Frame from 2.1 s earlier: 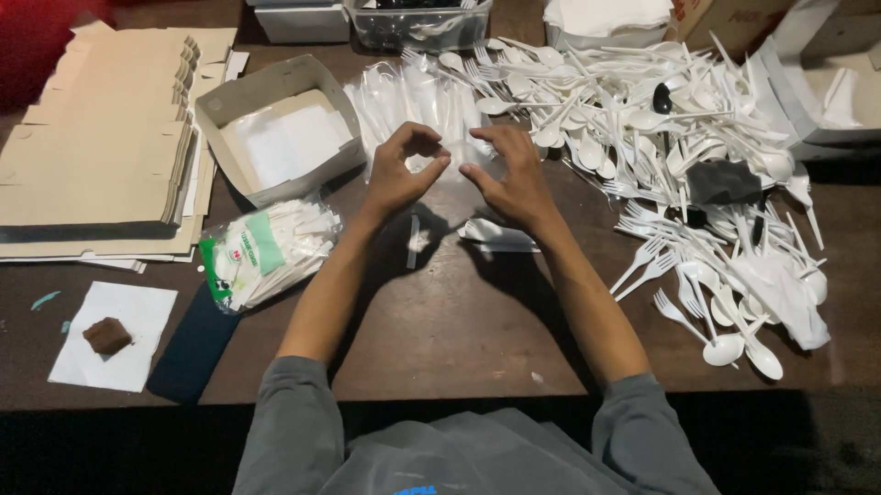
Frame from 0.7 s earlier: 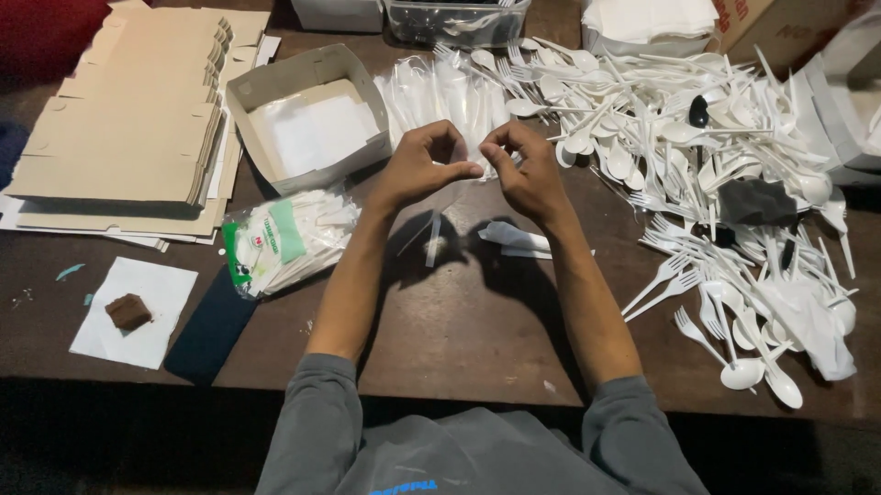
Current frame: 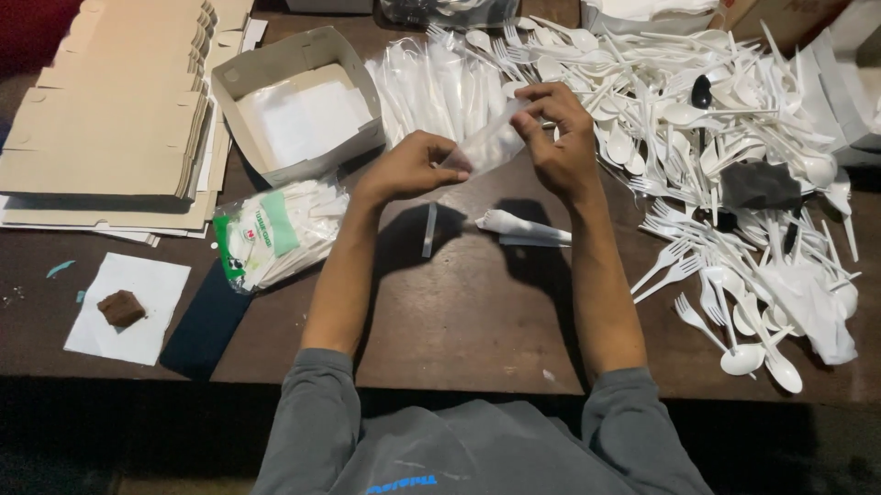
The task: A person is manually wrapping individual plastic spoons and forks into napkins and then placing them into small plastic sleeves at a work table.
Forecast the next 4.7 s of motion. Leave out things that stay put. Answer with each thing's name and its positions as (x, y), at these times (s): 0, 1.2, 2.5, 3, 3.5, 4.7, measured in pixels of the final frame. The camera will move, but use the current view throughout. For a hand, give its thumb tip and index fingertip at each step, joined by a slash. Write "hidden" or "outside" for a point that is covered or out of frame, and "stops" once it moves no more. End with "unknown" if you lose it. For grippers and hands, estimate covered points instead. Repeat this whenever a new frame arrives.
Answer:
clear plastic sleeve: (489, 144) (475, 136) (464, 148) (462, 151) (469, 158) (450, 159)
napkin-wrapped spoon and fork: (523, 228) (523, 228) (517, 228) (529, 222) (590, 102) (544, 104)
left hand: (469, 180)/(472, 174) (461, 151)/(463, 125) (474, 146)/(478, 140) (476, 149)/(475, 142) (483, 157)/(476, 151) (484, 140)/(486, 138)
right hand: (518, 115)/(518, 125) (519, 109)/(515, 110) (520, 232)/(525, 222) (519, 220)/(520, 202) (578, 99)/(603, 83) (538, 109)/(573, 90)

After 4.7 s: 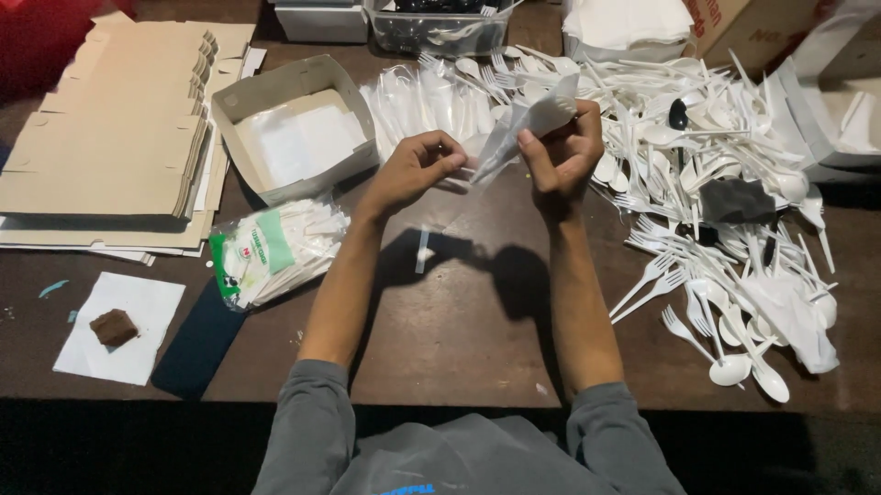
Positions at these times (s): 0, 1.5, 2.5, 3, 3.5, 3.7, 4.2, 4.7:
clear plastic sleeve: (440, 179) (461, 205) (462, 215) (493, 268) (479, 280) stops
napkin-wrapped spoon and fork: (526, 127) (474, 192) (465, 212) (502, 262) (486, 275) (488, 274) (483, 282) (483, 282)
paper-wrapped toothpick: (423, 249) (423, 249) (423, 249) (423, 249) (424, 244) (413, 247) (405, 228) (471, 199)
left hand: (473, 160)/(475, 158) (496, 185)/(499, 166) (493, 183)/(496, 153) (517, 223)/(510, 200) (431, 222)/(420, 209) (432, 241)/(413, 220) (414, 231)/(407, 210) (477, 209)/(464, 187)
right hand: (522, 131)/(554, 114) (504, 169)/(512, 158) (492, 168)/(502, 157) (520, 203)/(519, 198) (500, 217)/(505, 210) (469, 206)/(476, 200) (447, 224)/(442, 218) (480, 196)/(480, 193)

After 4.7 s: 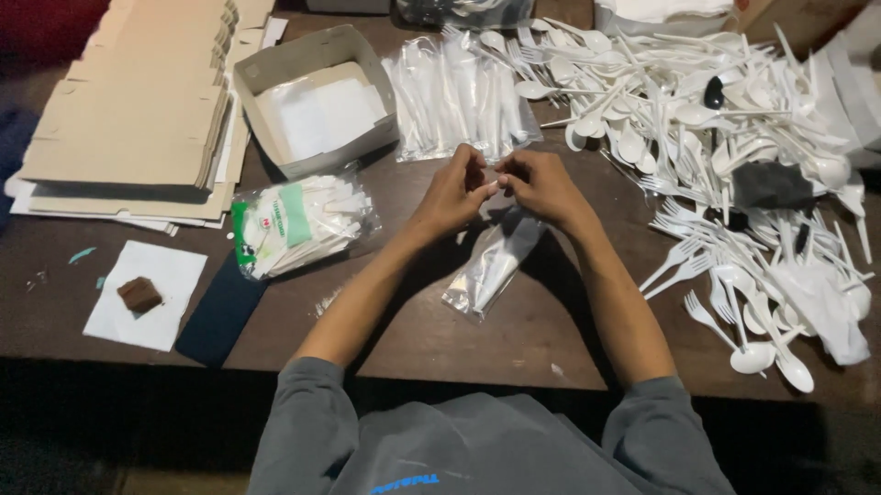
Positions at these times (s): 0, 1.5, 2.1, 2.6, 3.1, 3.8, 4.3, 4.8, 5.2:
clear plastic sleeve: (493, 264) (509, 176) (504, 178) (505, 170) (505, 170) (521, 138) (488, 133) (477, 140) (464, 156)
napkin-wrapped spoon and fork: (501, 260) (501, 182) (501, 182) (501, 176) (501, 174) (521, 136) (488, 133) (477, 140) (464, 149)
paper-wrapped toothpick: (491, 175) (611, 120) (573, 121) hidden hidden hidden hidden hidden hidden
left hand: (494, 188)/(483, 165) (538, 158)/(533, 126) (541, 149)/(542, 121) (534, 132)/(536, 104) (534, 132)/(537, 106) (537, 131)/(527, 110) (498, 92)/(487, 89) (476, 88)/(472, 87) (446, 95)/(434, 90)
right hand: (499, 175)/(498, 172) (620, 114)/(614, 102) (552, 130)/(557, 129) (525, 154)/(535, 142) (545, 140)/(555, 148) (538, 135)/(569, 91) (504, 151)/(519, 112) (489, 158)/(500, 151) (481, 169)/(485, 162)

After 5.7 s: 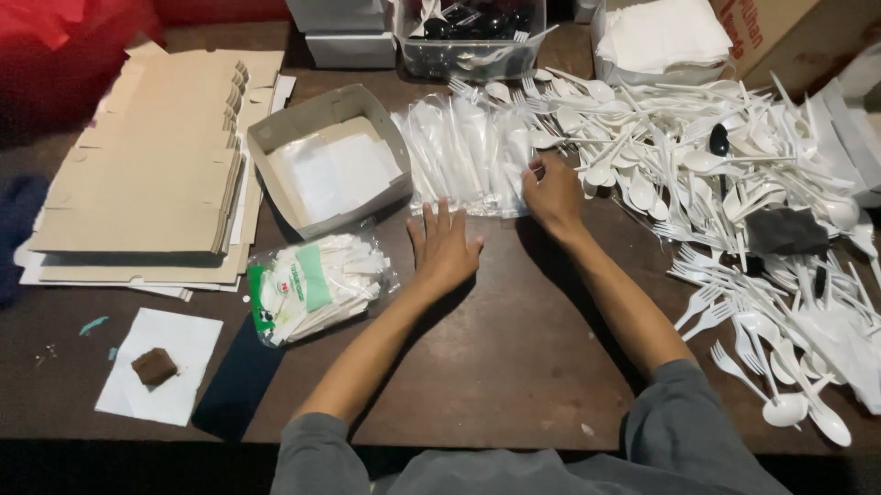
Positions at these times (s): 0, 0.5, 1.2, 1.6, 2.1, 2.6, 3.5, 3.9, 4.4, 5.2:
white paper napkin: hidden (339, 177) (339, 177) (348, 173) (355, 171) (354, 155) (524, 185) (563, 234) (537, 276) (533, 276)
left hand: (480, 243)/(461, 212) (480, 246)/(460, 214) (256, 184)/(245, 164) (305, 222)/(277, 189) (305, 217)/(292, 201) (300, 218)/(292, 201) (429, 181)/(410, 159) (532, 235)/(510, 196) (516, 275)/(512, 229) (360, 177)/(366, 169)
right hand: (526, 171)/(529, 166) (514, 182)/(523, 179) (365, 155)/(369, 157) (364, 166)/(362, 148) (374, 154)/(379, 146) (347, 135)/(352, 127) (546, 153)/(544, 153) (604, 224)/(604, 217) (567, 261)/(582, 236) (523, 186)/(524, 183)

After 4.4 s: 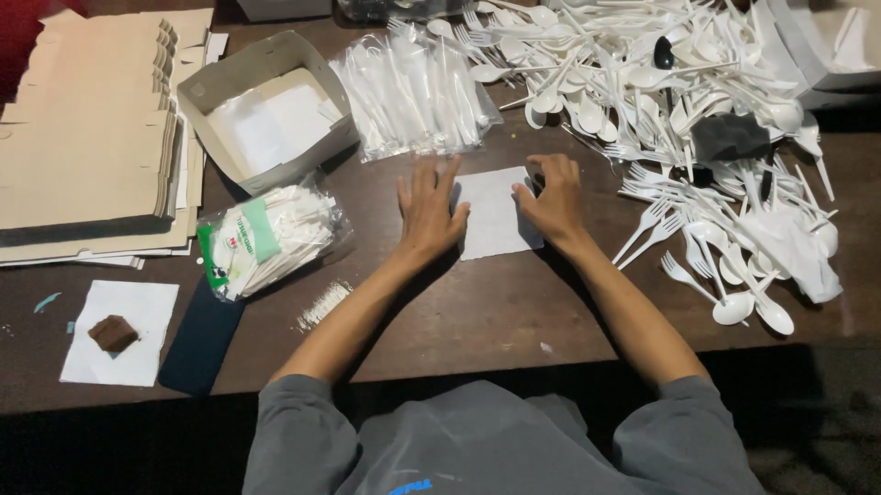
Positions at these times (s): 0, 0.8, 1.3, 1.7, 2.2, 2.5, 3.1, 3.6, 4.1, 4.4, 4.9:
white paper napkin: (286, 122) (286, 122) (286, 122) (306, 118) (302, 114) (296, 111) (305, 109) (295, 95) (288, 78) (292, 70) (292, 70)
left hand: (466, 207)/(457, 160) (283, 112)/(288, 102) (250, 171)/(234, 154) (244, 165)/(233, 146) (243, 164)/(231, 147) (243, 167)/(232, 148) (242, 170)/(232, 150) (244, 169)/(235, 152) (245, 169)/(237, 151) (243, 168)/(232, 151) (244, 168)/(231, 147)
right hand: (517, 189)/(529, 161) (462, 113)/(463, 110) (318, 103)/(311, 90) (305, 87)/(310, 86) (298, 93)/(276, 63) (290, 93)/(259, 58) (281, 76)/(284, 71) (275, 53)/(262, 26) (271, 37)/(259, 18) (231, 91)/(237, 90) (270, 142)/(256, 97)

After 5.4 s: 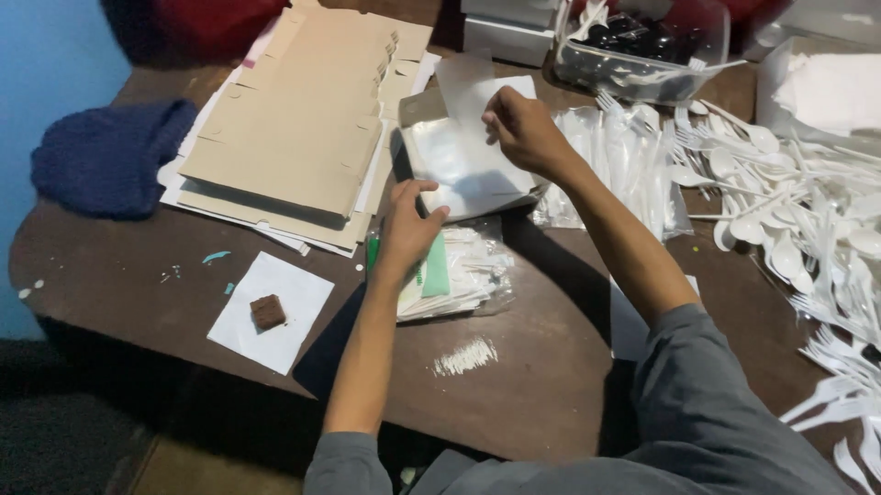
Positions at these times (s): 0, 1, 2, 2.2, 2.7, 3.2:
clear plastic sleeve: (471, 107) (658, 305) (636, 262) (638, 276) stops
left hand: (444, 209)/(438, 190) (606, 234)/(603, 225) (591, 248)/(567, 217) (601, 226)/(591, 206) (395, 260)/(400, 249) (406, 270)/(409, 263)
right hand: (483, 113)/(491, 120) (664, 292)/(668, 248) (691, 239)/(693, 228) (673, 223)/(676, 215) (498, 273)/(491, 265) (501, 269)/(504, 258)

